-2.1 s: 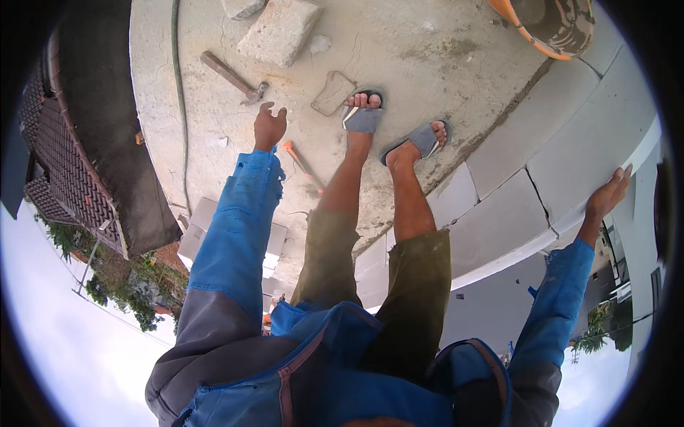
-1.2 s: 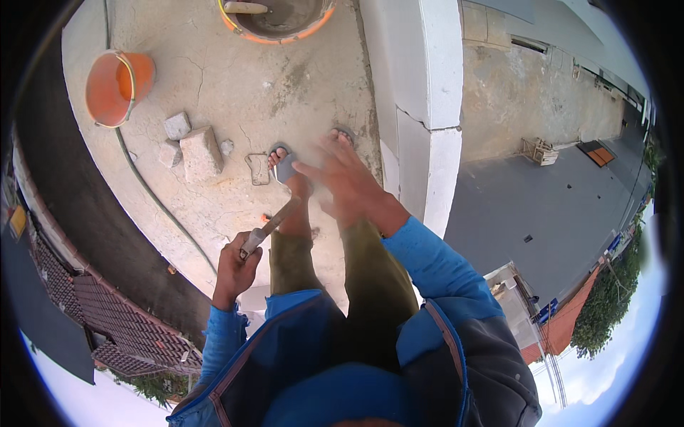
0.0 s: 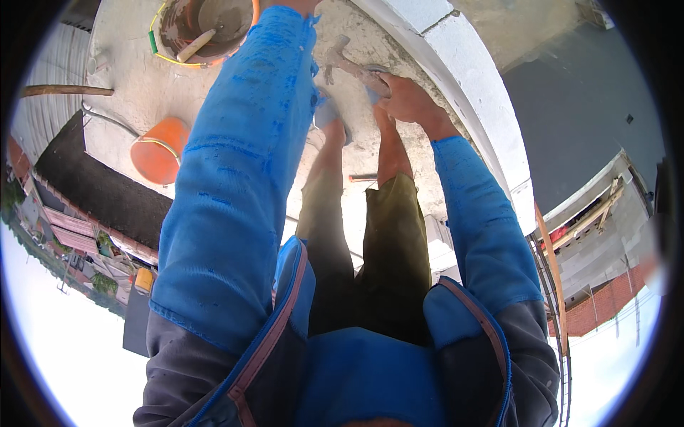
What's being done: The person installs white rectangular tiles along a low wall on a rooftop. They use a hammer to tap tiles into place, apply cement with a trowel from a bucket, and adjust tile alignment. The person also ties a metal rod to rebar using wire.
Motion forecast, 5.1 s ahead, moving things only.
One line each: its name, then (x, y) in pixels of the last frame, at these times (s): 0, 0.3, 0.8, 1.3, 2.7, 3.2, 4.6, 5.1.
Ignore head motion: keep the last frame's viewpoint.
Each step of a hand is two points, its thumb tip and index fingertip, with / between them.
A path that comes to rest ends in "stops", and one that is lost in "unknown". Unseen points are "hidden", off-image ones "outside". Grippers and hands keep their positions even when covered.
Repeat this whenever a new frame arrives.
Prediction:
claw hammer with wooden handle: (358, 73) (378, 69) (438, 43) outside outside (394, 142) (349, 164) (349, 164)
small sledgehammer with orange and black handle: (366, 177) (366, 177) (366, 177) hidden hidden hidden (418, 188) outside
right hand: (382, 100)/(384, 73) (391, 106)/(401, 85) (449, 84)/(450, 76) outside outside (390, 162)/(397, 162) (408, 214)/(409, 210) (507, 13)/(508, 8)

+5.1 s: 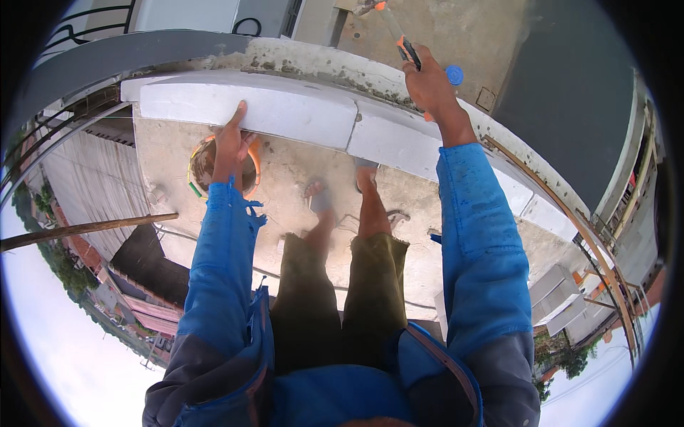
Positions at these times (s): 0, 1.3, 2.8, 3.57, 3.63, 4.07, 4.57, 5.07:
small sledgehammer with orange and black handle: (398, 35) (255, 64) (263, 66) (122, 93) (104, 85) (139, 76) (211, 68) (329, 79)
left hand: (243, 105)/(237, 108) (252, 104)/(233, 109) (222, 93)/(206, 109) (223, 93)/(203, 108) (223, 93)/(203, 107) (223, 95)/(199, 112) (229, 91)/(201, 110) (255, 101)/(224, 106)
right hand: (409, 66)/(415, 52) (268, 71)/(271, 64) (305, 84)/(283, 57) (110, 86)/(116, 75) (102, 85)/(106, 74) (116, 90)/(124, 83) (115, 89)/(120, 76) (364, 109)/(374, 100)

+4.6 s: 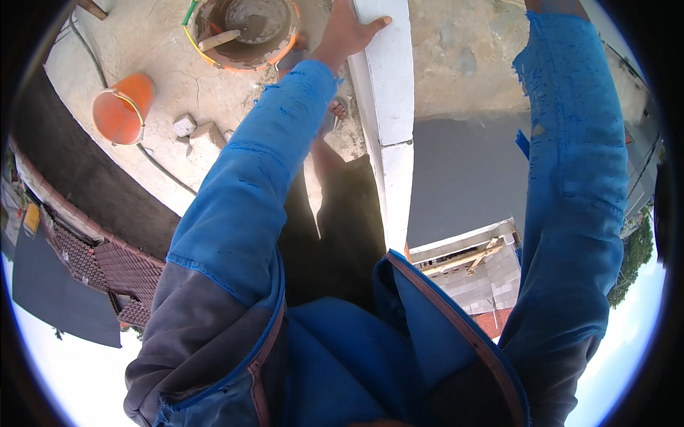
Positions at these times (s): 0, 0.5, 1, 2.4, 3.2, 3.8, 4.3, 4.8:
small sledgehammer with orange and black handle: (446, 41) (443, 130) (408, 156) outside outside hidden (443, 47) (368, 228)
left hand: (385, 19)/outside (389, 57)/(360, 12) (389, 77)/(366, 35) outside outside outside (343, 52)/(312, 16) (179, 162)/(164, 147)
right hand: outside (439, 166)/(441, 162) (406, 180)/(410, 179) (416, 2)/(418, 5) outside unknown

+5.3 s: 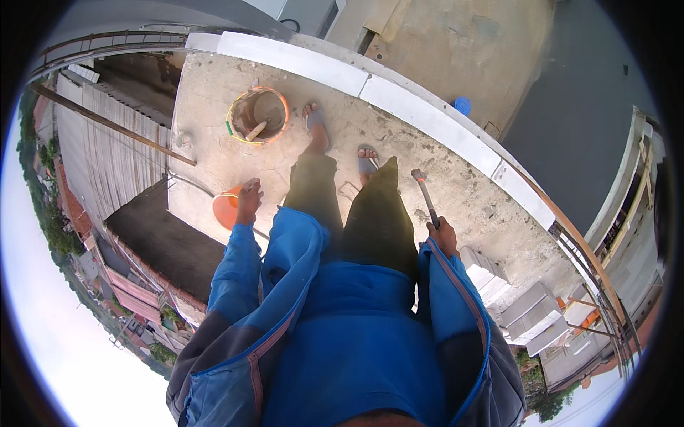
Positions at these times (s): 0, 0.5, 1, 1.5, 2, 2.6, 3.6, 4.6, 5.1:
small sledgehammer with orange and black handle: (429, 202) (363, 108) (358, 117) (350, 113) (362, 99) (361, 101) (365, 103) (354, 79) (259, 39)
left hand: (260, 179)/(258, 177) (301, 58)/(288, 36) (304, 56)/(288, 36) (302, 58)/(287, 37) (305, 58)/(288, 37) (303, 58)/(286, 39) (304, 62)/(290, 39) (315, 59)/(300, 41) (316, 55)/(303, 40)
right hand: (429, 224)/(435, 226) (371, 129)/(379, 132) (369, 133)/(379, 131) (358, 129)/(365, 132) (364, 117)/(369, 126) (368, 120)/(374, 127) (373, 122)/(379, 130) (355, 96)/(361, 105) (278, 41)/(285, 38)

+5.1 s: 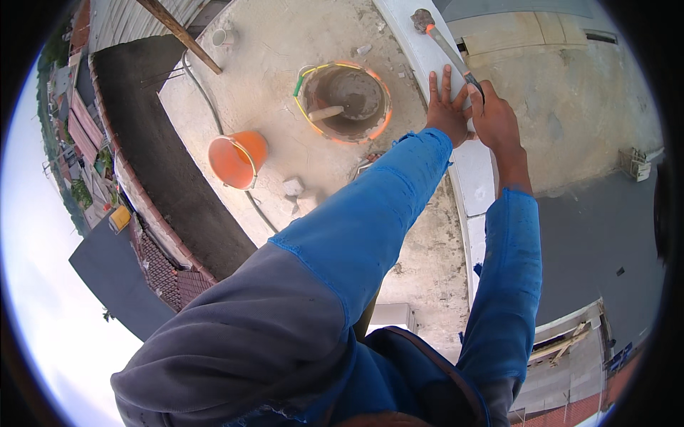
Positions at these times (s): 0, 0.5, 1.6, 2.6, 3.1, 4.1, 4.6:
small sledgehammer with orange and black handle: (451, 53) (494, 128) (447, 286) (480, 286) (484, 288) (452, 255) (452, 255)
trowel with wooden handle: (335, 110) (335, 110) (335, 110) (335, 110) (335, 110) (335, 110) (357, 104)
left hand: (476, 134)/(478, 99) (480, 137)/(484, 106) (453, 107)/(462, 66) (462, 109)/(472, 68) (292, 168)/(279, 142) (312, 80)/(316, 91) (323, 65)/(323, 83)
right hand: (473, 92)/(476, 90) (481, 158)/(487, 160) (411, 276)/(414, 278) (464, 284)/(468, 288) (477, 291)/(483, 295) (329, 123)/(339, 123) (341, 105)/(359, 106)

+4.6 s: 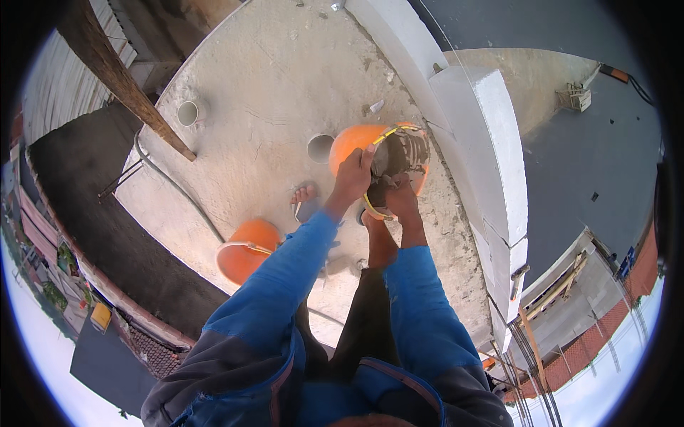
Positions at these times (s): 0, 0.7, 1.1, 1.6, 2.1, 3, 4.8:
orange mortar bucket with yellow and green handle: (382, 165) (333, 87) (314, 86) (318, 89) (313, 82) (315, 86) (322, 91)
trowel with wooden handle: (393, 176) (361, 87) (363, 111) (340, 133) (391, 91) (414, 61) (411, 81)
left hand: (370, 147)/(363, 165) (282, 71)/(287, 81) (291, 48)/(287, 58) (296, 58)/(291, 66) (274, 50)/(275, 57) (277, 50)/(278, 57) (296, 57)/(291, 67)
right hand: (382, 183)/(392, 176) (372, 111)/(366, 97) (388, 124)/(369, 114) (360, 148)/(346, 130) (402, 134)/(405, 116) (399, 99)/(410, 81) (411, 116)/(410, 92)

